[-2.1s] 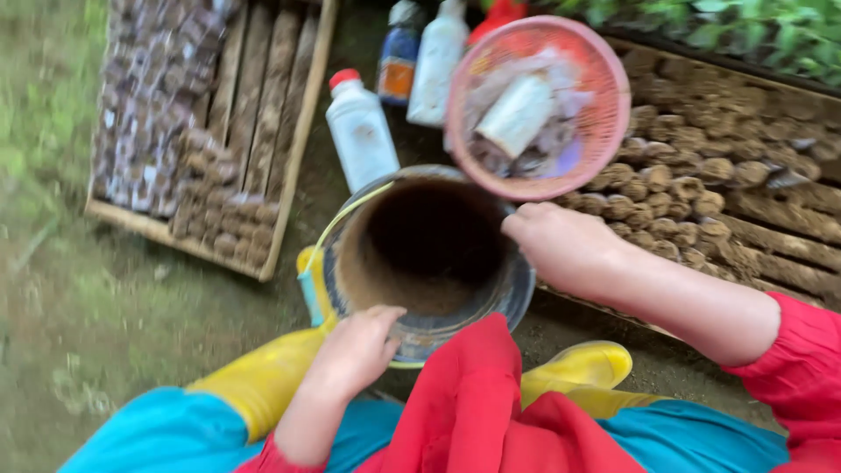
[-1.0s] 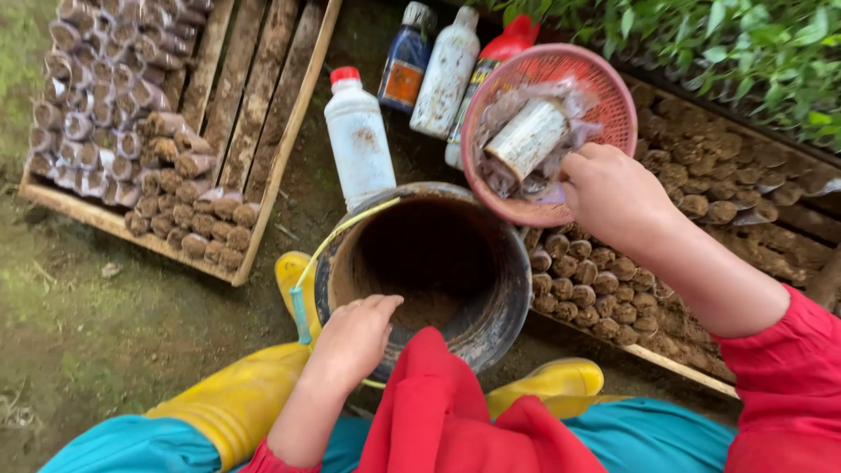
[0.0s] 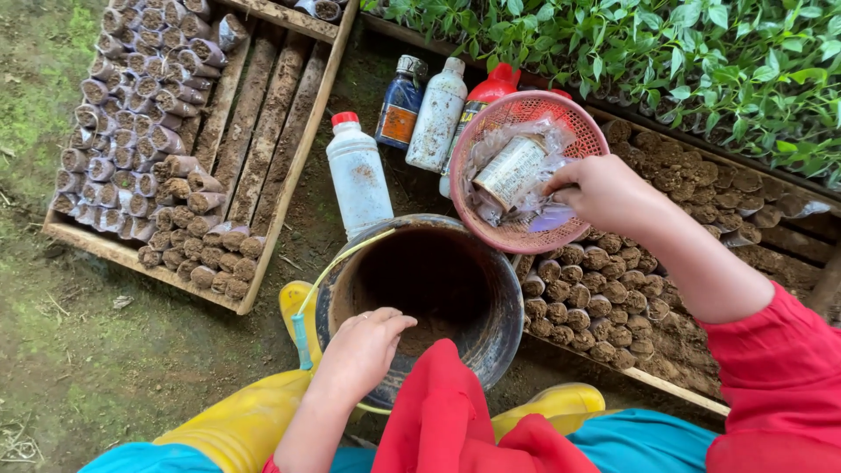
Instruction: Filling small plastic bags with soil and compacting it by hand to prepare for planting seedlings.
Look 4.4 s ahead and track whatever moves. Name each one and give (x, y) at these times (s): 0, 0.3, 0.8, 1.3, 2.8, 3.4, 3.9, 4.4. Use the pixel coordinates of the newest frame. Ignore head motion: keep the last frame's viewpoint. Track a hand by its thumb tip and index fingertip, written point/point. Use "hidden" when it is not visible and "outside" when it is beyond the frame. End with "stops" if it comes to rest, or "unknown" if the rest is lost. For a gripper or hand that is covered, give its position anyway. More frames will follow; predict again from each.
small clear plastic seedling bag: (539, 197) (484, 262) (410, 295) (418, 293) (396, 283) (389, 283) (384, 286) (394, 295)
left hand: (395, 338)/(410, 323) (416, 312)/(415, 283) (389, 302)/(380, 269) (395, 292)/(385, 267) (387, 298)/(391, 301) (379, 292)/(387, 279) (379, 299)/(386, 290) (386, 302)/(394, 288)
right hand: (567, 198)/(549, 197) (513, 266)/(499, 259) (469, 295)/(456, 286) (428, 292)/(430, 282) (438, 275)/(437, 273) (456, 330)/(444, 317) (399, 319)/(389, 303) (436, 321)/(424, 303)

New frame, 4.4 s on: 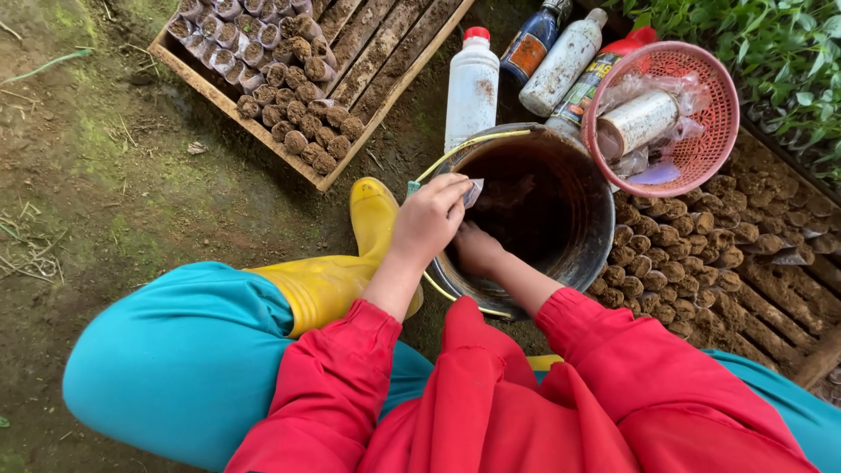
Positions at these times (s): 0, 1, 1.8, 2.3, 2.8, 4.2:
small clear plastic seedling bag: (470, 192) (488, 204) (489, 204) (488, 201) (487, 204) (480, 206)
left hand: (461, 197)/(473, 185) (476, 213)/(486, 195) (484, 215)/(487, 193) (481, 210)/(488, 190) (477, 218)/(494, 196) (484, 214)/(479, 193)
right hand: (465, 251)/(455, 233) (489, 208)/(496, 190) (501, 206)/(502, 188) (506, 192)/(508, 178) (501, 253)/(495, 252) (490, 215)/(485, 196)

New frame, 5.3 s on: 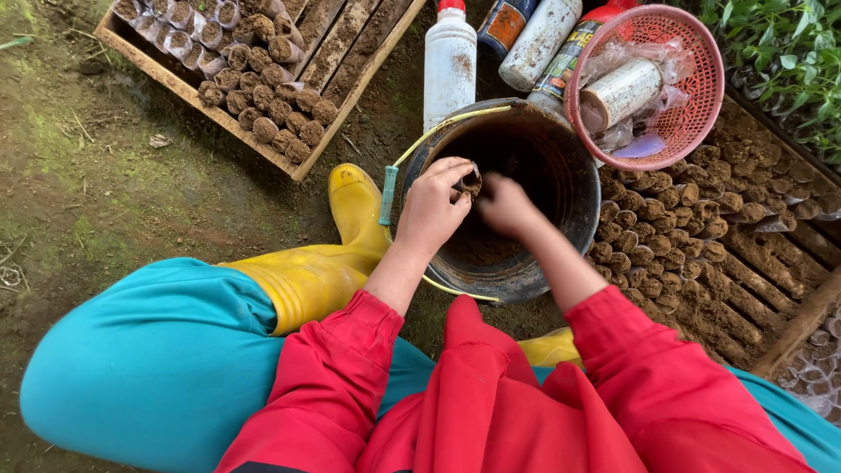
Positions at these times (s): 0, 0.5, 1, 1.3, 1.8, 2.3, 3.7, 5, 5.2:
small clear plastic seedling bag: (469, 183) (470, 180) (471, 187) (473, 188) (473, 186) (471, 180) (481, 182) (484, 190) (487, 189)
left hand: (466, 196)/(473, 167) (464, 193)/(476, 166) (466, 194)/(479, 167) (468, 195)/(480, 168) (469, 194)/(473, 167) (468, 193)/(475, 165) (488, 201)/(482, 174) (488, 206)/(492, 175) (487, 205)/(492, 173)
right hand: (480, 203)/(480, 187) (479, 234)/(474, 228) (480, 180)/(486, 172) (490, 181)/(489, 175) (496, 186)/(487, 170) (478, 182)/(491, 151) (511, 150)/(508, 145) (511, 204)/(496, 180) (531, 203)/(497, 156)

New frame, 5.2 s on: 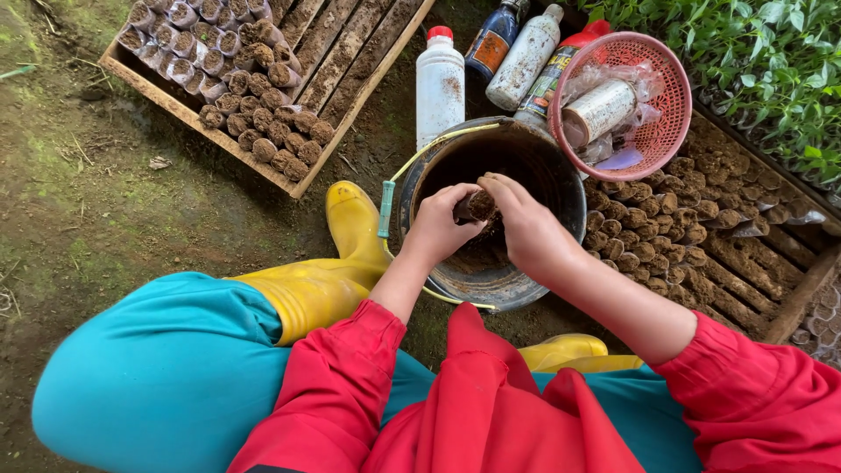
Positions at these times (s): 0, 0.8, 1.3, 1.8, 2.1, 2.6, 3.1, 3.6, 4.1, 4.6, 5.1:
small clear plastic seedling bag: (477, 205) (466, 211) (467, 202) (465, 203) (474, 207) (481, 209) (481, 215) (534, 242) (728, 260) (663, 282) (645, 282)
left hand: (478, 220)/(481, 190) (477, 226)/(475, 210) (472, 217)/(479, 185) (475, 220)/(477, 189) (490, 226)/(487, 190) (483, 223)/(485, 192) (484, 229)/(482, 180) (483, 242)/(501, 205) (552, 263)/(520, 261) (616, 292)/(606, 291) (596, 298)/(597, 303)
right hand: (519, 216)/(485, 173) (510, 236)/(473, 187) (481, 247)/(460, 230) (485, 256)/(476, 256) (511, 216)/(505, 200) (529, 224)/(489, 177) (498, 241)/(473, 194) (531, 261)/(526, 244) (698, 276)/(701, 252) (634, 294)/(643, 279) (627, 300)/(628, 274)

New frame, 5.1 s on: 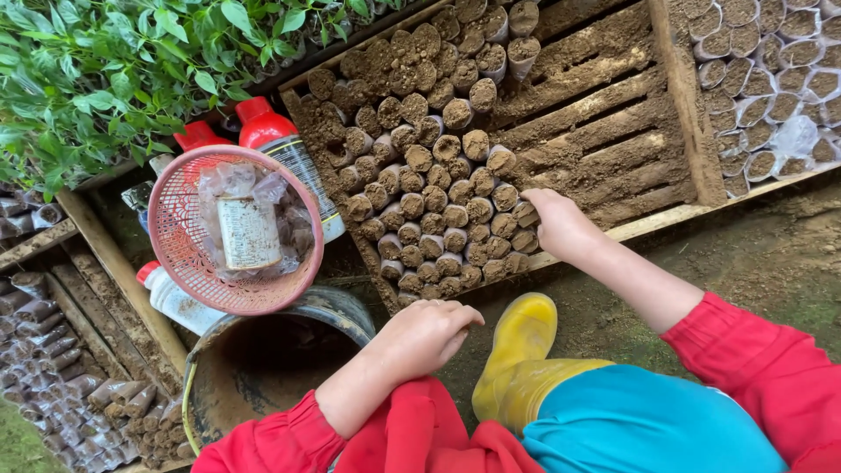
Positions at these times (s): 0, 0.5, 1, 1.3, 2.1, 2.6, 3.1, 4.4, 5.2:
small clear plastic seedling bag: (527, 213) (516, 291) stops
small clear plastic seedling bag: hidden hidden hidden hidden (272, 429) (284, 402) (278, 410) (283, 403) (280, 412)
left hand: (462, 331)/(476, 322) (349, 454)/(360, 434) outside outside/(254, 461) (250, 459)/(244, 433) (251, 437)/(248, 453) (269, 418)/(279, 401) (287, 413)/(281, 397) (277, 424)/(280, 403)
right hand: (546, 225)/(526, 195) (530, 273)/(504, 245) (354, 364)/(357, 357) (348, 332)/(353, 303) (305, 421)/(293, 400) (318, 384)/(314, 359) (420, 351)/(411, 332) (288, 438)/(278, 391) (370, 374)/(366, 360)

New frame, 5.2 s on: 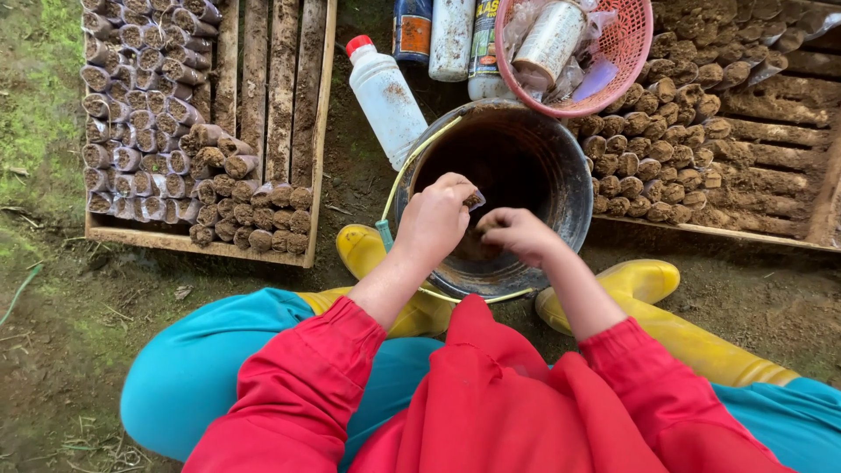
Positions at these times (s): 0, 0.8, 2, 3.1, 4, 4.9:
small clear plastic seedling bag: (472, 200) (473, 203) (476, 198) (476, 197) (477, 194) (486, 189)
left hand: (464, 209)/(473, 193) (467, 210)/(474, 189) (467, 205)/(474, 188) (475, 208)/(480, 184) (477, 203)/(482, 177) (482, 209)/(492, 164)
right hand: (489, 236)/(483, 226) (491, 217)/(484, 185) (500, 183)/(497, 184) (501, 203)/(501, 175) (501, 194)/(507, 154) (495, 195)/(495, 159)

